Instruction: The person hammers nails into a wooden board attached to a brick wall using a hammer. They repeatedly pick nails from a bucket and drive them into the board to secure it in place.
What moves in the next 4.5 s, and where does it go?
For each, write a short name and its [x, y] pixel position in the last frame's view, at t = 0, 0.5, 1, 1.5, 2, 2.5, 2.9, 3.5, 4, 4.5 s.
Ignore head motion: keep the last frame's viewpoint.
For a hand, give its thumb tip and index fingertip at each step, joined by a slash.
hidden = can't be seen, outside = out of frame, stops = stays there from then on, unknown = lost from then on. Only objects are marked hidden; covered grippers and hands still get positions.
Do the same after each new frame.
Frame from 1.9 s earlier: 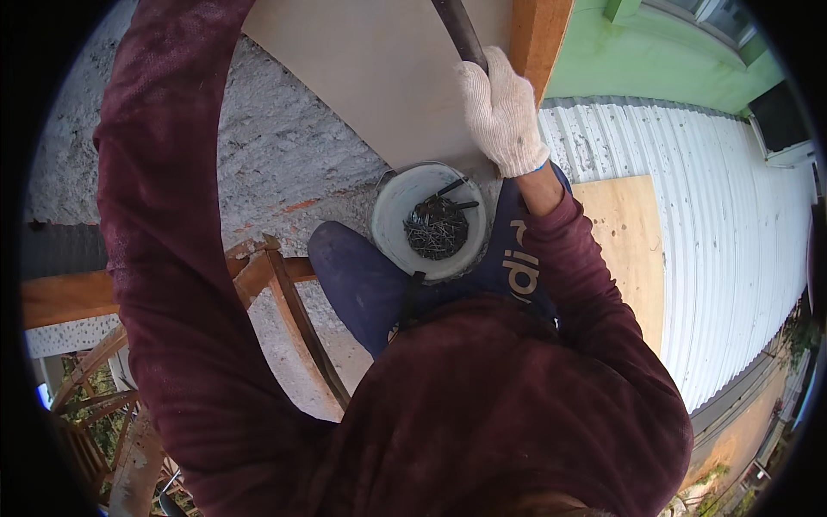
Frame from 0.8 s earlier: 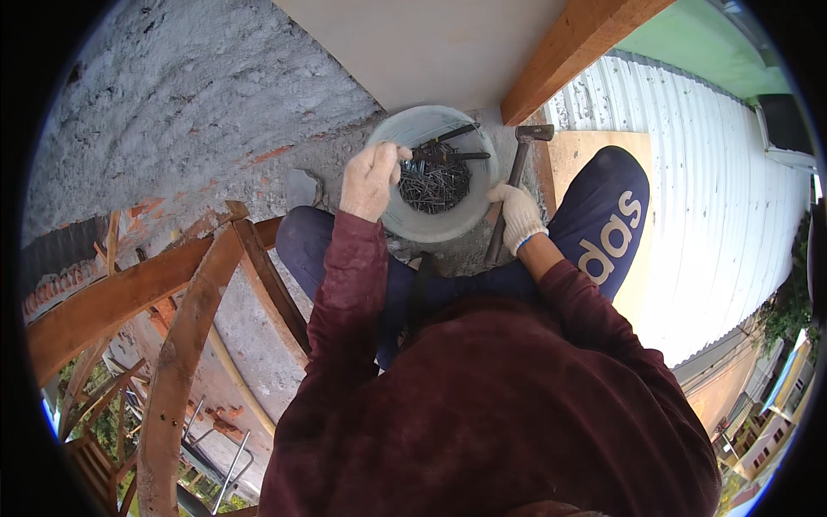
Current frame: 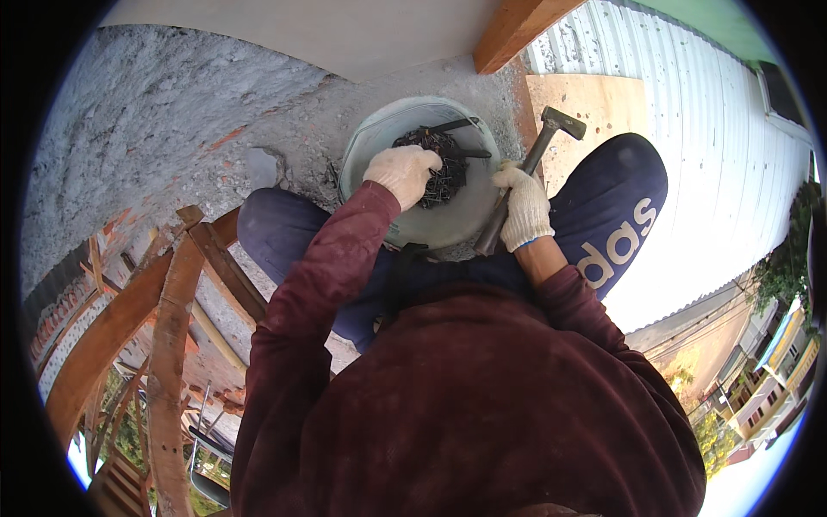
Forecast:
hatchet-style hammer with dark handle: [534, 158] [536, 162] [558, 168] [600, 172] [415, 93] [498, 6] [407, 44] [474, 82] [461, 136] [496, 47]
pale green bucket of nails: [429, 178] [429, 178] [429, 178] [429, 178] [429, 178] [429, 178] [429, 178] [428, 177] [419, 212] [418, 210]
steel nail: hidden hidden [482, 223] [394, 87] [375, 101] [393, 68] [373, 65] [360, 120] [358, 158] [346, 54]
left hand: [427, 171]/[436, 165] [446, 172]/[448, 169] [469, 206]/[462, 206] [364, 90]/[366, 95] [351, 100]/[355, 99] [363, 74]/[370, 65] [365, 73]/[388, 62] [354, 108]/[367, 112] [351, 152]/[359, 156] [339, 55]/[350, 50]
right hand: [498, 175]/[503, 165] [501, 179]/[499, 164] [527, 173]/[523, 169] [515, 166]/[525, 152] [431, 118]/[434, 99] [438, 59]/[440, 43] [385, 85]/[391, 71] [483, 115]/[467, 97] [470, 170]/[452, 144] [465, 92]/[442, 55]

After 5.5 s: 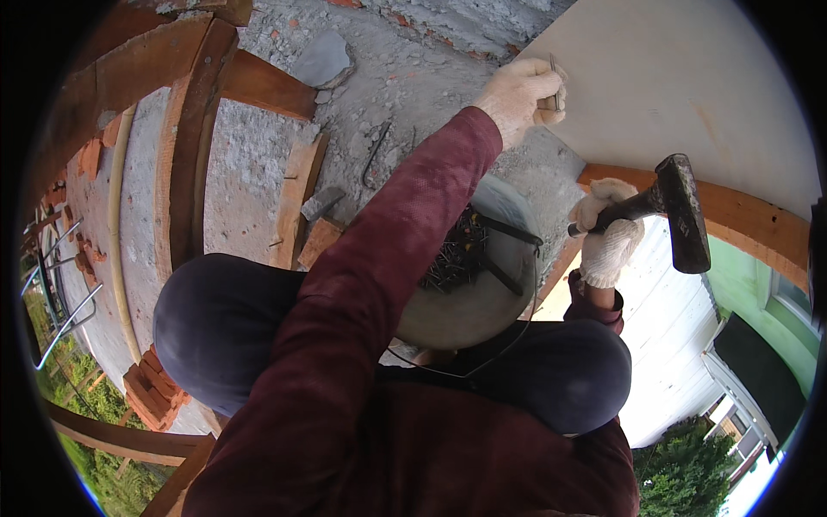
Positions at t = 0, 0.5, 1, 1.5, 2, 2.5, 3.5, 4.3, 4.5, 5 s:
hatchet-style hammer with dark handle: [643, 207] [592, 178] [550, 127] [567, 142] [573, 199] [557, 140] [574, 207] [542, 120] [587, 219] [555, 152]
steel nail: [554, 78] [545, 78] [538, 71] [536, 73] [541, 83] [527, 82] [538, 82] [533, 67] [545, 77] [535, 70]
left hand: [559, 80]/[564, 90] [549, 66]/[557, 73] [542, 58]/[551, 63] [541, 57]/[552, 67] [554, 73]/[558, 76] [535, 48]/[545, 58] [535, 54]/[547, 63] [535, 41]/[546, 53] [544, 49]/[554, 58] [544, 56]/[545, 68]
right hand: [629, 224]/[597, 187] [579, 200]/[568, 181] [543, 166]/[544, 156] [548, 164]/[547, 154] [555, 193]/[558, 174] [549, 158]/[547, 148] [549, 176]/[550, 164] [527, 145]/[535, 136] [545, 171]/[547, 156] [542, 169]/[530, 161]

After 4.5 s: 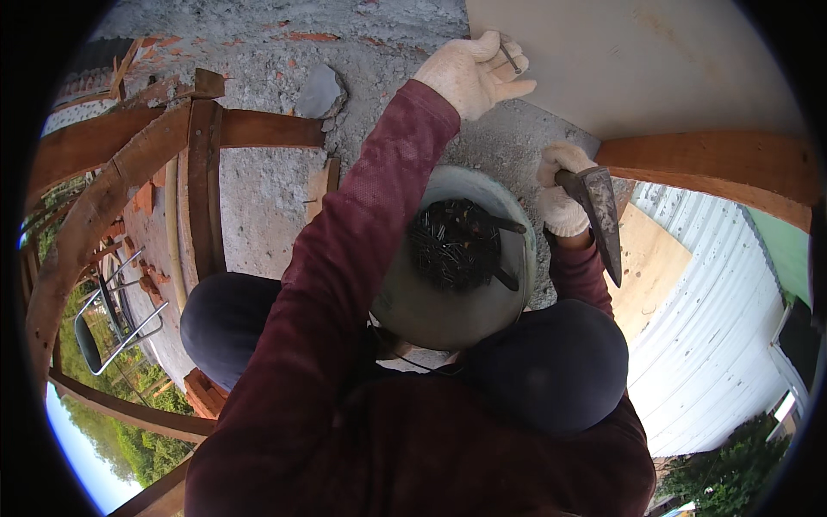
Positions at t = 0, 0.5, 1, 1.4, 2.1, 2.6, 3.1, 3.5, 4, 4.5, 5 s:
hatchet-style hammer with dark handle: [588, 200] [543, 134] [523, 119] [545, 122] [595, 103] [529, 13] [550, 37] [536, 29] [580, 117] [548, 27] [592, 99]
steel nail: [509, 57] [500, 54] [501, 61] [494, 57] [483, 53] [487, 39] stops
left hand: [491, 30]/[506, 34] [489, 37]/[502, 48] [483, 32]/[495, 45] [481, 33]/[497, 44] [519, 42]/[528, 46] [532, 44]/[544, 47] [509, 50]/[515, 64] [499, 51]/[506, 61] [499, 50]/[505, 63] [509, 52]/[514, 64] [506, 51]/[510, 59]
right hand: [526, 157]/[534, 140] [527, 155]/[522, 149] [514, 137]/[518, 130] [538, 163]/[551, 150] [629, 84]/[619, 56] [578, 24]/outside [590, 26]/[574, 4] outside [586, 48]/[552, 26] [579, 5]/outside [587, 16]/[546, 2]

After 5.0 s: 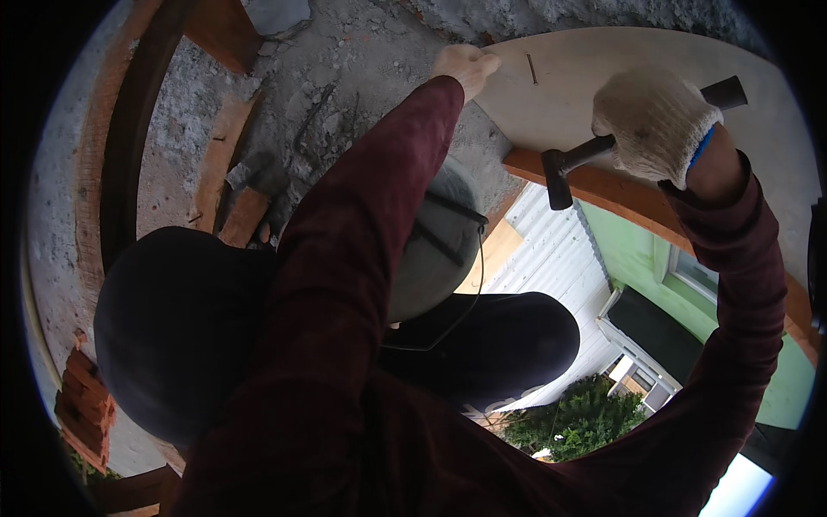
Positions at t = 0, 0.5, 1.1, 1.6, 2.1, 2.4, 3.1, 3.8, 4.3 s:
hatchet-style hammer with dark handle: [591, 150] [580, 152] [498, 115] [534, 152] [510, 195] [516, 134] [504, 180] [500, 128] [483, 86]
left hand: [499, 59]/[488, 63] [482, 57]/[461, 52] [532, 1]/outside [541, 4]/outside outside [539, 5]/outside [522, 34]/outside unknown
right hand: [621, 107]/[606, 82] [591, 194]/[583, 194] [479, 132]/[483, 121] [517, 139]/[509, 129] [492, 144]/[488, 137] [510, 135]/[507, 127] [521, 216]/[519, 203] [489, 126]/[447, 101] [467, 82]/[424, 59]

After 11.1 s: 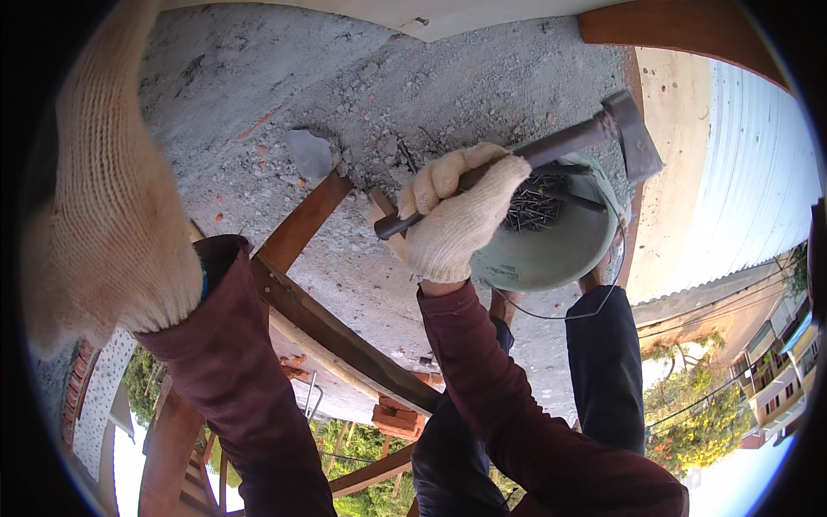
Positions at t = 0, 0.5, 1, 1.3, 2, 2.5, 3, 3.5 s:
hatchet-style hammer with dark handle: [549, 149] [412, 96] [549, 184] [639, 314] [609, 325] hidden hidden hidden
right hand: [493, 157]/[451, 164] [404, 144]/[376, 162] [506, 203]/[505, 218] [593, 344]/[598, 351] [585, 348]/[594, 357] unknown

